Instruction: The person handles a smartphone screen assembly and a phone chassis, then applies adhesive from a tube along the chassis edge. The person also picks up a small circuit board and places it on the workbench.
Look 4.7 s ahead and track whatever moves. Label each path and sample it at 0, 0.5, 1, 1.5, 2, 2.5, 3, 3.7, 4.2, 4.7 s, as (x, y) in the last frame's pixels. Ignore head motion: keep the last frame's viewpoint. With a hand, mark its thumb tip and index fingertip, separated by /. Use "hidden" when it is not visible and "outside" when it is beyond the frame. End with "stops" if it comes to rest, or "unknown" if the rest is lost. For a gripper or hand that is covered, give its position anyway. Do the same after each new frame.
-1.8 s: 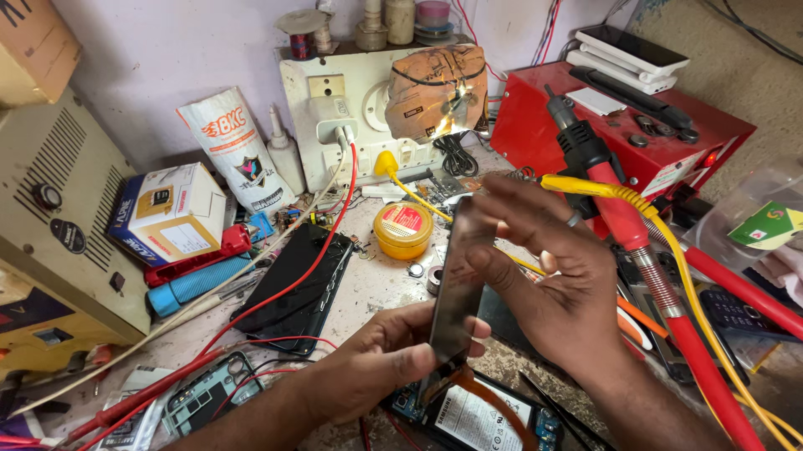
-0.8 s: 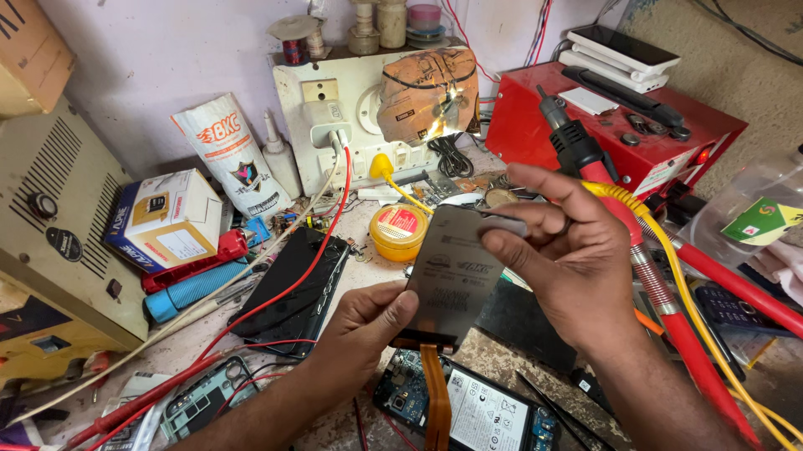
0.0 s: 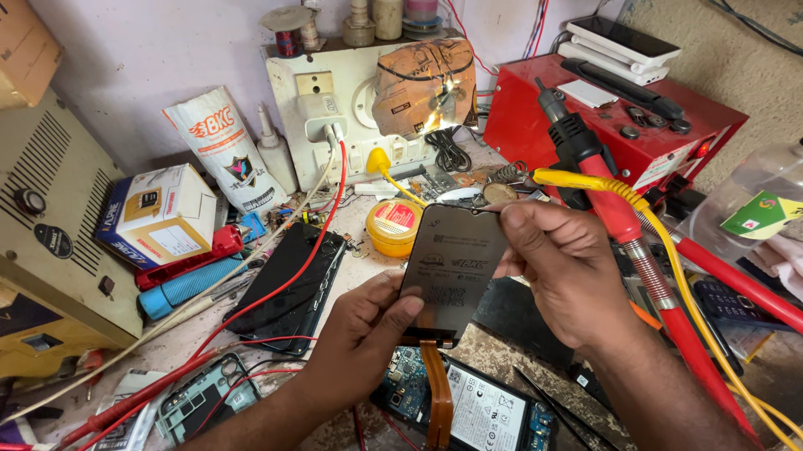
smartphone screen assembly with orange flex cable: (449, 273) (445, 300) (428, 287) (422, 290) (420, 293) (437, 285) (422, 284) (442, 291) (449, 289) (439, 257)
left hand: (418, 303)/(438, 286) (401, 296)/(467, 313) (366, 281)/(452, 304) (367, 281)/(453, 310) (368, 279)/(450, 295) (425, 313)/(451, 320) (409, 296)/(434, 287) (435, 316)/(444, 307) (441, 330)/(446, 312) (415, 303)/(431, 290)
right hand: (518, 217)/(490, 215) (492, 221)/(483, 207) (475, 252)/(488, 205) (468, 244)/(471, 210) (466, 249)/(461, 220) (465, 253)/(471, 206) (459, 273)/(451, 247) (498, 237)/(483, 225) (500, 236)/(485, 227) (467, 243)/(454, 244)

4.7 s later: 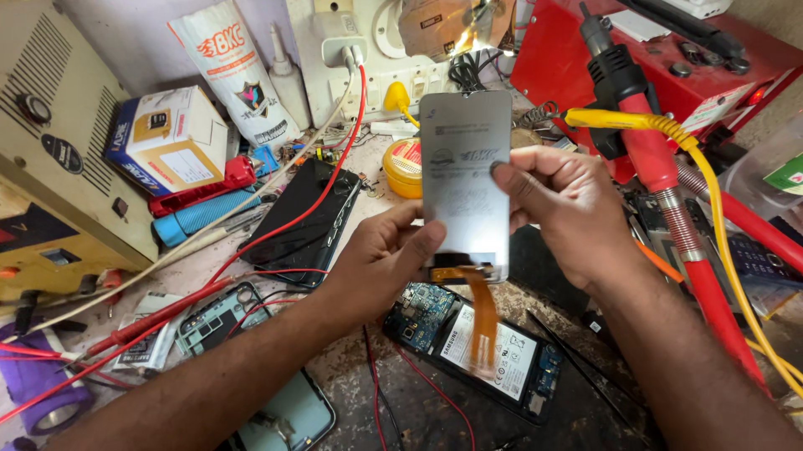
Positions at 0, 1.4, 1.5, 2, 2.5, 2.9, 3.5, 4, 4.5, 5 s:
smartphone screen assembly with orange flex cable: (465, 185) (524, 238) stops
black phone chassis with battery: (473, 346) (468, 353) (468, 351) (513, 330) (504, 322) (500, 343) (485, 345) stops
black tweezers: (580, 366) hidden hidden hidden (623, 397) (569, 307) (596, 335) stops
left hand: (439, 229)/(455, 218) (425, 248)/(434, 234) (431, 251)/(434, 238) (454, 316)/(468, 250) (453, 288)/(458, 257) (464, 306)/(466, 277) (458, 301)/(464, 281) (453, 295)/(463, 278) (444, 270)/(459, 282) (445, 267)/(456, 282)
right hand: (500, 168)/(484, 170) (485, 424)/(508, 345) (494, 412)/(510, 347) (563, 346)/(525, 332) (583, 386)/(595, 355) (575, 322)/(584, 301) (483, 421)/(522, 308) (488, 423)/(521, 308) stops

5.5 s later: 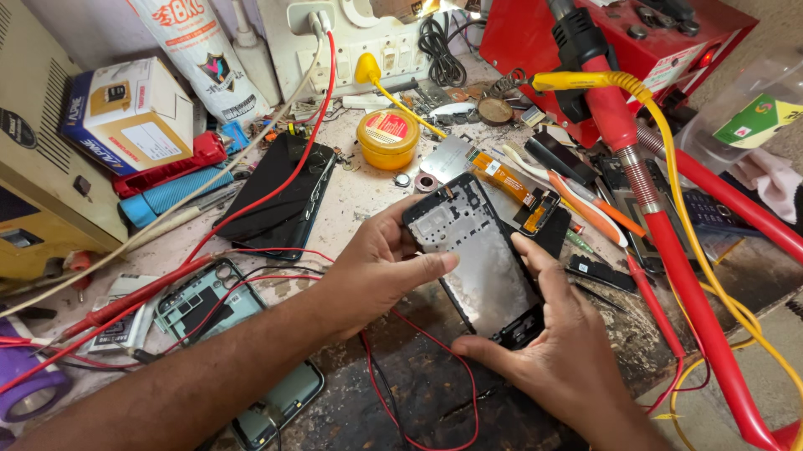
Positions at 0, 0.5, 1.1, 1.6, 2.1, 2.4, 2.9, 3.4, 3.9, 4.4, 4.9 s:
black phone chassis with battery: (478, 263) (467, 256) (459, 256) (447, 254) (437, 241) (443, 230) (434, 225) (439, 235) (440, 237) (440, 254) (444, 254)
left hand: (452, 261)/(457, 205) (451, 253)/(455, 207) (441, 236)/(441, 187) (429, 228)/(425, 188) (418, 219)/(407, 169) (432, 228)/(404, 167) (423, 216)/(395, 171) (414, 212)/(400, 170) (425, 222)/(404, 175) (429, 231)/(413, 192) (433, 236)/(418, 193)
right hand: (453, 347)/(524, 232) (447, 342)/(511, 228) (473, 320)/(497, 241) (532, 314)/(495, 257) (524, 297)/(508, 260) (507, 291)/(508, 271) (447, 390)/(427, 368) (537, 277)/(526, 264) (511, 274)/(526, 271) (535, 273)/(537, 282) (488, 257)/(492, 251)

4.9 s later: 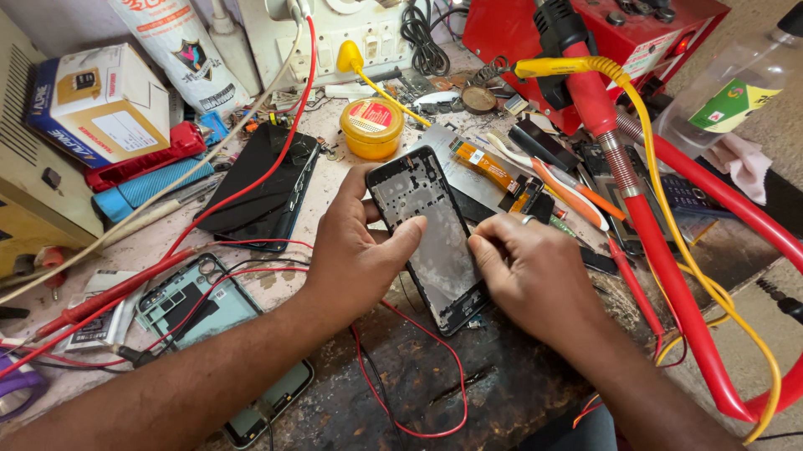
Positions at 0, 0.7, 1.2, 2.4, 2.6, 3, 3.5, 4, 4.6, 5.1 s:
black phone chassis with battery: (429, 241) (425, 240) (427, 234) (430, 233) (428, 233) (431, 240) (445, 254) (456, 262) (461, 256) (475, 248)
left hand: (418, 223)/(402, 179) (411, 219)/(395, 178) (412, 212)/(395, 171) (402, 201)/(397, 174) (403, 204)/(394, 175) (413, 214)/(404, 183) (415, 211)/(418, 184) (397, 196)/(431, 191) (404, 212)/(424, 191) (422, 235)/(419, 231)
right hand: (473, 242)/(477, 236) (569, 223)/(582, 265) (508, 282)/(507, 268) (466, 339)/(468, 303) (457, 334)/(460, 318) (453, 336)/(460, 324) (550, 265)/(548, 266) (482, 301)/(488, 242) (491, 294)/(497, 237) (497, 290)/(509, 236)

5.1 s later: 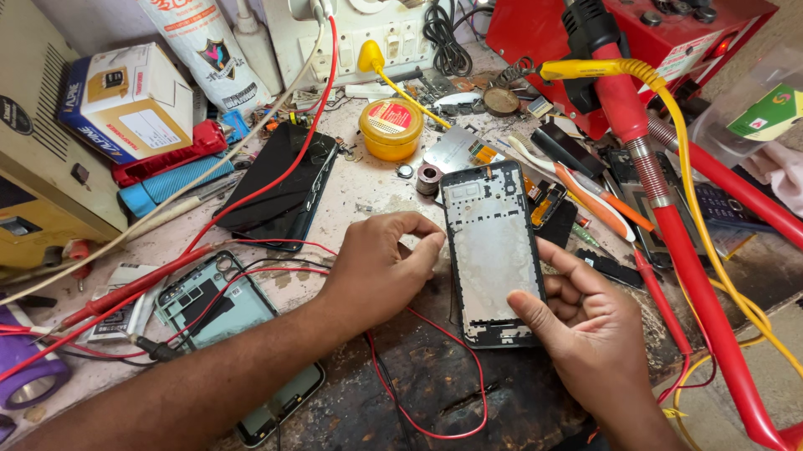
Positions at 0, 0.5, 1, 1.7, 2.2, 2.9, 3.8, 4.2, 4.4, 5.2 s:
black phone chassis with battery: (493, 254) (486, 256) (488, 256) (479, 259) (491, 262) (479, 264) (481, 260) (475, 262) (476, 262) (492, 258)
left hand: (439, 240)/(436, 235) (444, 236)/(434, 238) (412, 200)/(405, 230) (428, 216)/(416, 221) (436, 209)/(438, 217) (436, 221)/(422, 221) (423, 202)/(425, 209) (421, 208)/(416, 208) (422, 210)/(409, 210) (428, 207)/(428, 201)
right hand: (514, 299)/(529, 244) (501, 318)/(528, 251) (508, 314)/(532, 250) (504, 322)/(530, 254) (519, 308)/(535, 248) (497, 327)/(528, 255) (500, 321)/(530, 250) (493, 326)/(525, 253) (493, 328)/(526, 254) (514, 311)/(541, 244)

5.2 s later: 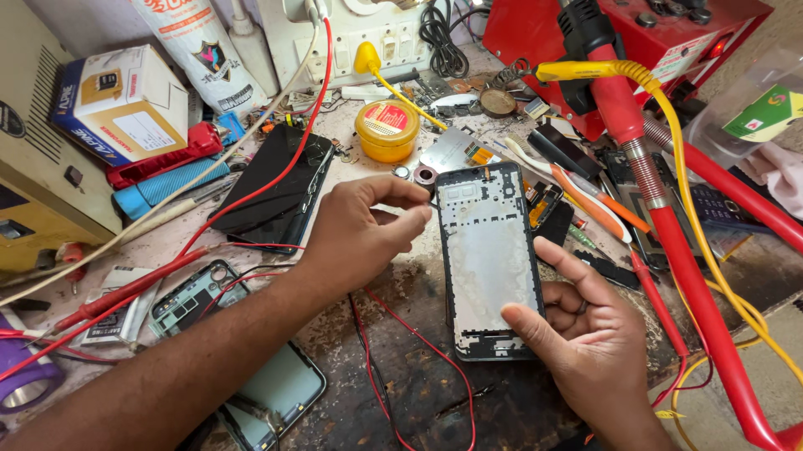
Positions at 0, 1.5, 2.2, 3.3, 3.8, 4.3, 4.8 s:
black phone chassis with battery: (491, 261) (486, 262) (499, 252) (505, 251) (516, 244) stops
left hand: (425, 209)/(425, 203) (370, 177)/(367, 197) (444, 235)/(445, 230) (422, 207)/(412, 236) (457, 251)/(462, 250) (464, 261)/(462, 257) (464, 273)/(456, 269)
right hand: (512, 314)/(539, 247) (511, 316)/(535, 247) (520, 309)/(549, 244) (531, 301)/(553, 243) (543, 297)/(570, 237) (528, 307)/(577, 244) (527, 309)/(571, 249)

